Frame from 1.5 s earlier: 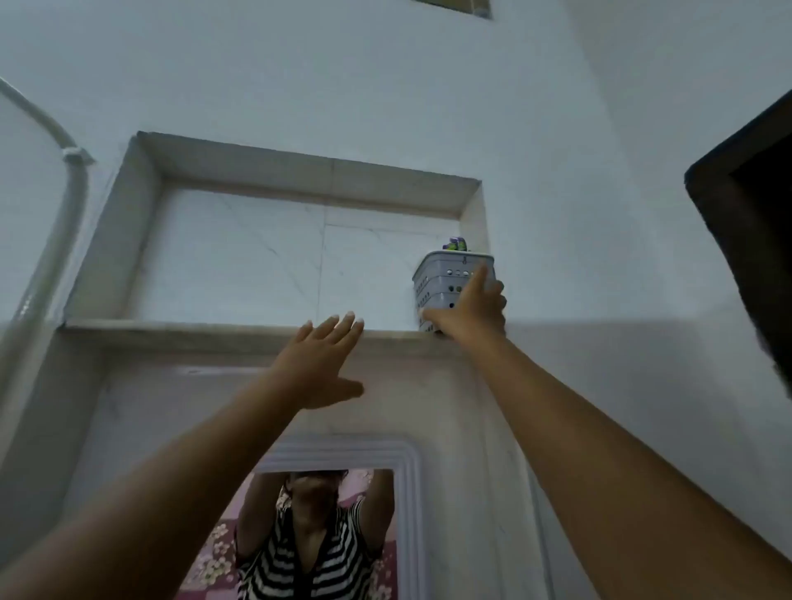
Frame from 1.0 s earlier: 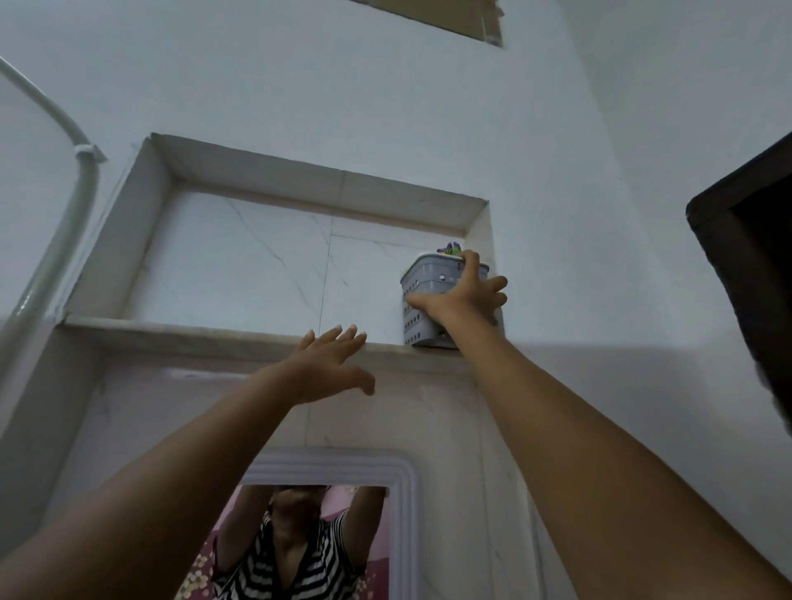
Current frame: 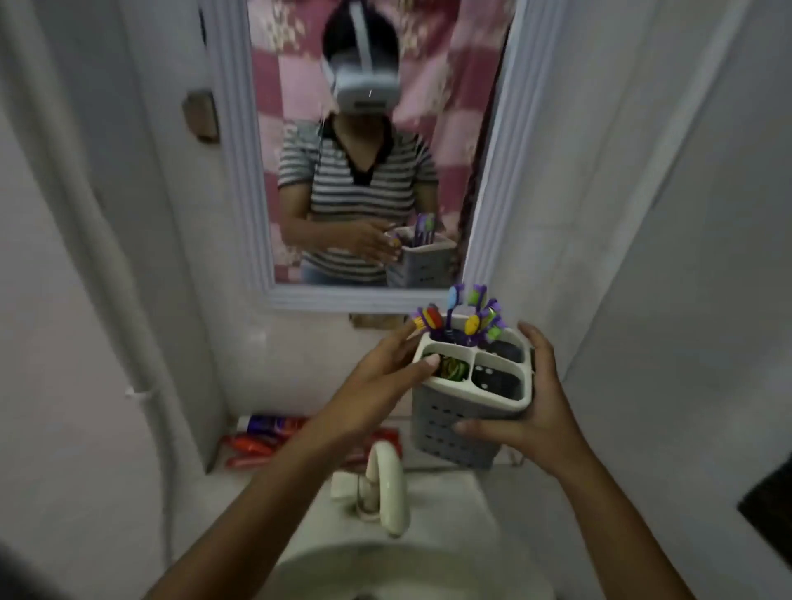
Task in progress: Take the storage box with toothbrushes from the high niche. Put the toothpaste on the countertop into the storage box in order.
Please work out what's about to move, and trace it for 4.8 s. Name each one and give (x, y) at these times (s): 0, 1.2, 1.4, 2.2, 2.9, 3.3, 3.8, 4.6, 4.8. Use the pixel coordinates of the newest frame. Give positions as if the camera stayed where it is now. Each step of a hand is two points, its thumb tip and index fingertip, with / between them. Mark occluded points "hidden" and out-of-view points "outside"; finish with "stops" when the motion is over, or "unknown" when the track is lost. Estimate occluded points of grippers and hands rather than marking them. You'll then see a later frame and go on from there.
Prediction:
gray perforated toothbrush storage box: (470, 393) (447, 469) (445, 477) (443, 483) stops
red toothpaste tube with white cap: (275, 426) (308, 421) (310, 421) (348, 367) (433, 486) (428, 487) stops
wide red cartoon toothpaste tube: (254, 444) (254, 444) (254, 444) (254, 444) (254, 444) (254, 444) (291, 435) (302, 451) (316, 402)

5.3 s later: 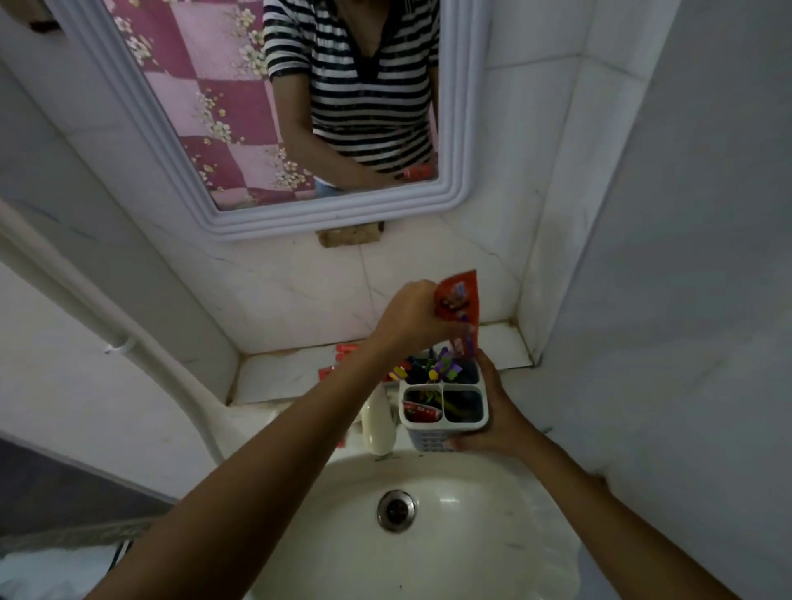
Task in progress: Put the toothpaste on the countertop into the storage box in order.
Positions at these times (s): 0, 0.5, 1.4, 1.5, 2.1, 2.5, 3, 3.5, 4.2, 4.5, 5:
wide red cartoon toothpaste tube: (459, 312) (458, 359) stops
slim red toothpaste tube: (334, 402) (334, 402) (373, 321) (405, 348) (449, 411) (452, 412) stops
slim red toothpaste tube: (351, 379) (351, 379) (351, 379) (351, 379) (351, 379) (370, 363) (397, 335) (423, 397) (423, 405) stops
slim red toothpaste tube: (358, 354) (358, 354) (358, 354) (358, 354) (358, 354) (358, 354) (358, 354) (358, 354) (380, 357) (368, 348) (456, 331)
left hand: (472, 331)/(455, 315) (356, 318)/(353, 317) (384, 332)/(378, 312) (417, 357)/(411, 341) (362, 367)/(364, 364) (360, 376)/(360, 364) (414, 363)/(406, 337) (421, 391)/(422, 383) (376, 366)/(377, 351) (371, 357)/(368, 347) (462, 351)/(459, 333)

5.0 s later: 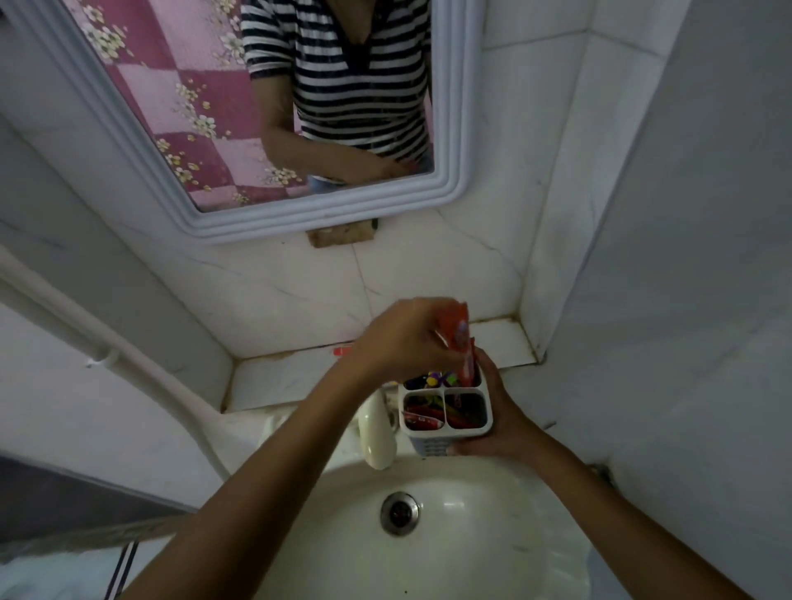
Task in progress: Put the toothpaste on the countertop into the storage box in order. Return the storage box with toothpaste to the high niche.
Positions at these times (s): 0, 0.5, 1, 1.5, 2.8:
slim red toothpaste tube: (459, 339) (472, 362) (469, 348) hidden hidden
slim red toothpaste tube: (345, 350) (345, 350) (384, 335) (479, 320) hidden
left hand: (465, 357)/(461, 336) (378, 304)/(384, 294) (369, 362)/(369, 345) (447, 339)/(439, 310) unknown

